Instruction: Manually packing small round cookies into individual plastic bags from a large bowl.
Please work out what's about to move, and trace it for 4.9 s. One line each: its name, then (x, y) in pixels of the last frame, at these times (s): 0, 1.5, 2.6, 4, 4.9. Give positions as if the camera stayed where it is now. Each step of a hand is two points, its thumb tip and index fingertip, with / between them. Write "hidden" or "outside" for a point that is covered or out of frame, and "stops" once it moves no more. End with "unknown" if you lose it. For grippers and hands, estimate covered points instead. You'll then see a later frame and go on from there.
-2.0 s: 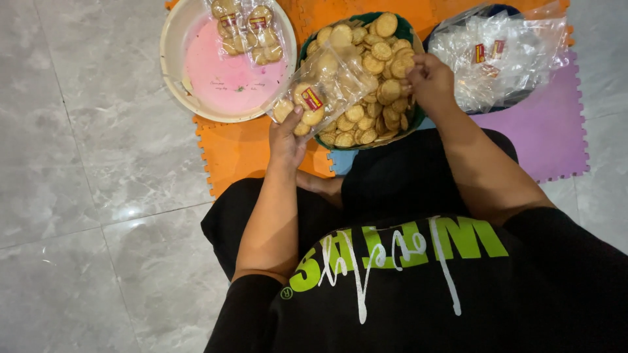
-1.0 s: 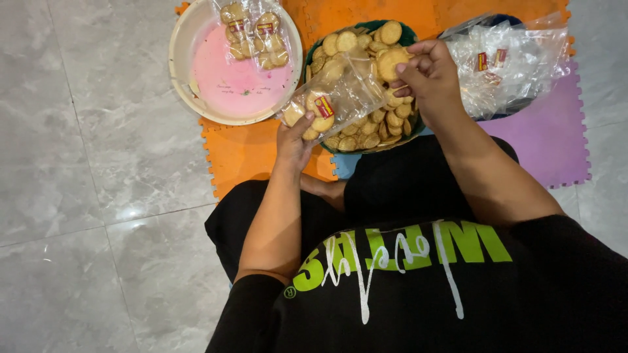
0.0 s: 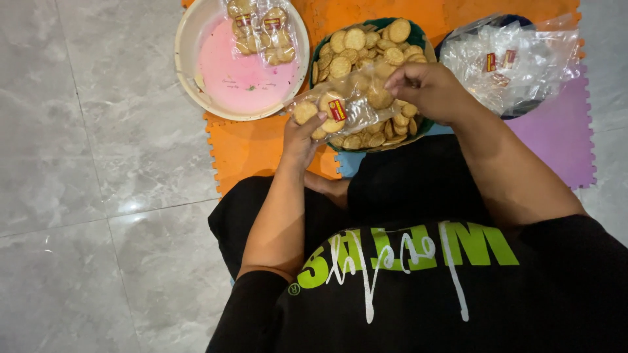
small round cookie: (380, 95) (354, 116) (350, 110) stops
left hand: (321, 116)/(318, 106) (343, 122)/(329, 112) (326, 117)/(323, 102) (315, 112)/(315, 101) (316, 116)/(320, 103)
right hand: (393, 93)/(387, 89) (377, 119)/(361, 101) (380, 108)/(360, 90) (404, 107)/(402, 83) (424, 76)/(430, 59)

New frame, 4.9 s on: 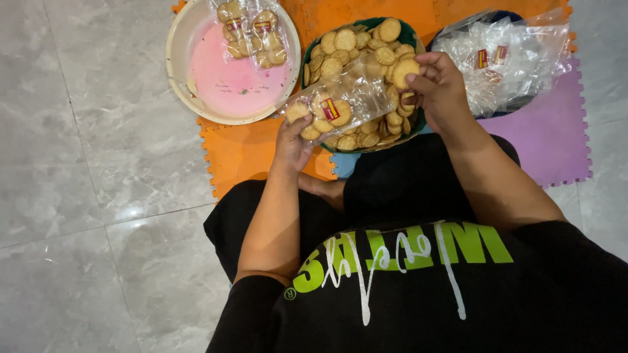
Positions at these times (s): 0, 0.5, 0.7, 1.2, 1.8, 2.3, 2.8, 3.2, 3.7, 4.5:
small round cookie: (405, 73) (399, 71) (393, 79) (386, 92) (377, 98) (376, 98) (369, 96) (365, 93) (360, 94) (351, 95)
right hand: (412, 77)/(418, 59) (407, 75)/(413, 54) (400, 80)/(398, 63) (394, 90)/(394, 78) (393, 94)/(398, 81) (392, 93)/(389, 90) (387, 102)/(378, 88) (389, 99)/(375, 86) (384, 107)/(369, 88) (372, 112)/(357, 85)

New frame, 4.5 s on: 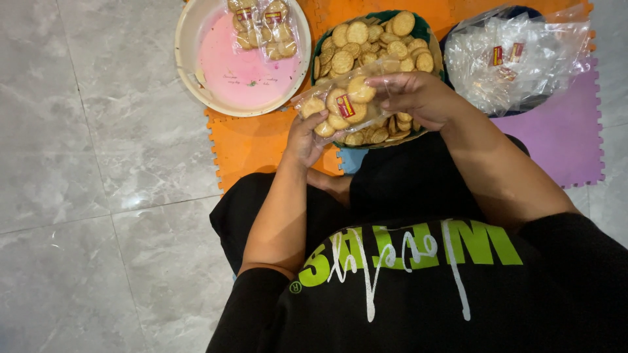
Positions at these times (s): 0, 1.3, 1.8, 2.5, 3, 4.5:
clear plastic cookie bag with red label: (351, 102) (370, 118) (361, 139) (362, 136) (365, 135) (365, 117)
small round cookie: (361, 89) (369, 107) (354, 135) hidden hidden hidden
left hand: (326, 112)/(327, 105) (318, 117)/(348, 123) (359, 137)/(361, 131) (355, 130)/(358, 129) (350, 96)/(352, 102) (337, 85)/(344, 92)
right hand: (382, 107)/(368, 79) (395, 97)/(377, 91) (364, 119)/(362, 121) (366, 106)/(364, 103) (361, 102)/(361, 99) (377, 74)/(375, 79)

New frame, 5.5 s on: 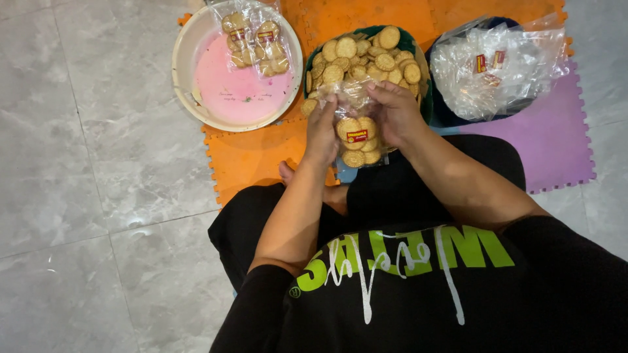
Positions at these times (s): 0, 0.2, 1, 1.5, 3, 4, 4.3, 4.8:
left hand: (329, 94)/(336, 102) (335, 98)/(339, 102) (322, 94)/(324, 102) (348, 101)/(344, 103) (329, 95)/(333, 101) (329, 94)/(332, 105) (327, 94)/(333, 103) (336, 99)/(337, 103)
right hand: (365, 82)/(371, 90) (350, 99)/(359, 100) (378, 62)/(368, 83) (348, 92)/(355, 98) (361, 85)/(367, 90) (357, 88)/(359, 95) (365, 85)/(368, 93) (349, 94)/(356, 98)

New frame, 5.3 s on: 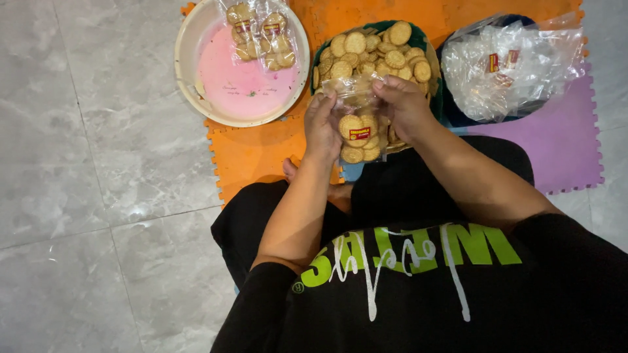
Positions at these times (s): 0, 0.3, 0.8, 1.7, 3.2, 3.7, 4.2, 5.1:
clear plastic cookie bag with red label: (358, 122) (356, 119) (350, 81) (235, 12) (250, 58) stops
clear plastic cookie bag with red label: hidden hidden hidden hidden hidden hidden (500, 62) (498, 37)
left hand: (330, 92)/(330, 103) (326, 92)/(326, 101) (337, 109)/(328, 94) (229, 32)/(219, 24) unknown
right hand: (375, 82)/(374, 90) (375, 83)/(378, 92) (408, 75)/(395, 83) (366, 211)/(361, 213) (470, 84)/(503, 56) (467, 81)/(478, 65) (460, 85)/(498, 54) (525, 56)/(521, 40)

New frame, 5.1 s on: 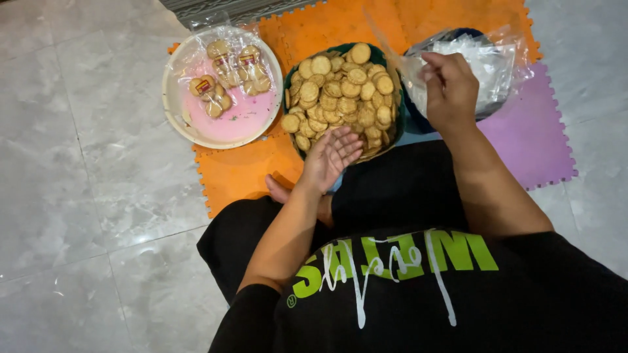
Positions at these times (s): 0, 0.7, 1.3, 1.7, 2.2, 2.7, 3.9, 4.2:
clear plastic cookie bag with red label: (404, 61) (330, 162) (325, 156) (328, 146) (324, 134) (315, 125) (326, 136) (327, 140)
small round cookie: hidden hidden hidden hidden hidden hidden (350, 84) (347, 100)
left hand: (327, 131)/(349, 130) (308, 119)/(363, 129) (308, 135)/(345, 114) (313, 148)/(339, 114) (311, 136)/(327, 109) (300, 130)/(301, 133) (305, 138)/(326, 133) (307, 139)/(336, 135)
right hand: (429, 75)/(422, 63) (373, 123)/(371, 133) (347, 120)/(344, 118) (349, 120)/(351, 120) (339, 108)/(338, 103) (363, 130)/(376, 107) (359, 91)/(364, 77) (354, 98)/(353, 84)

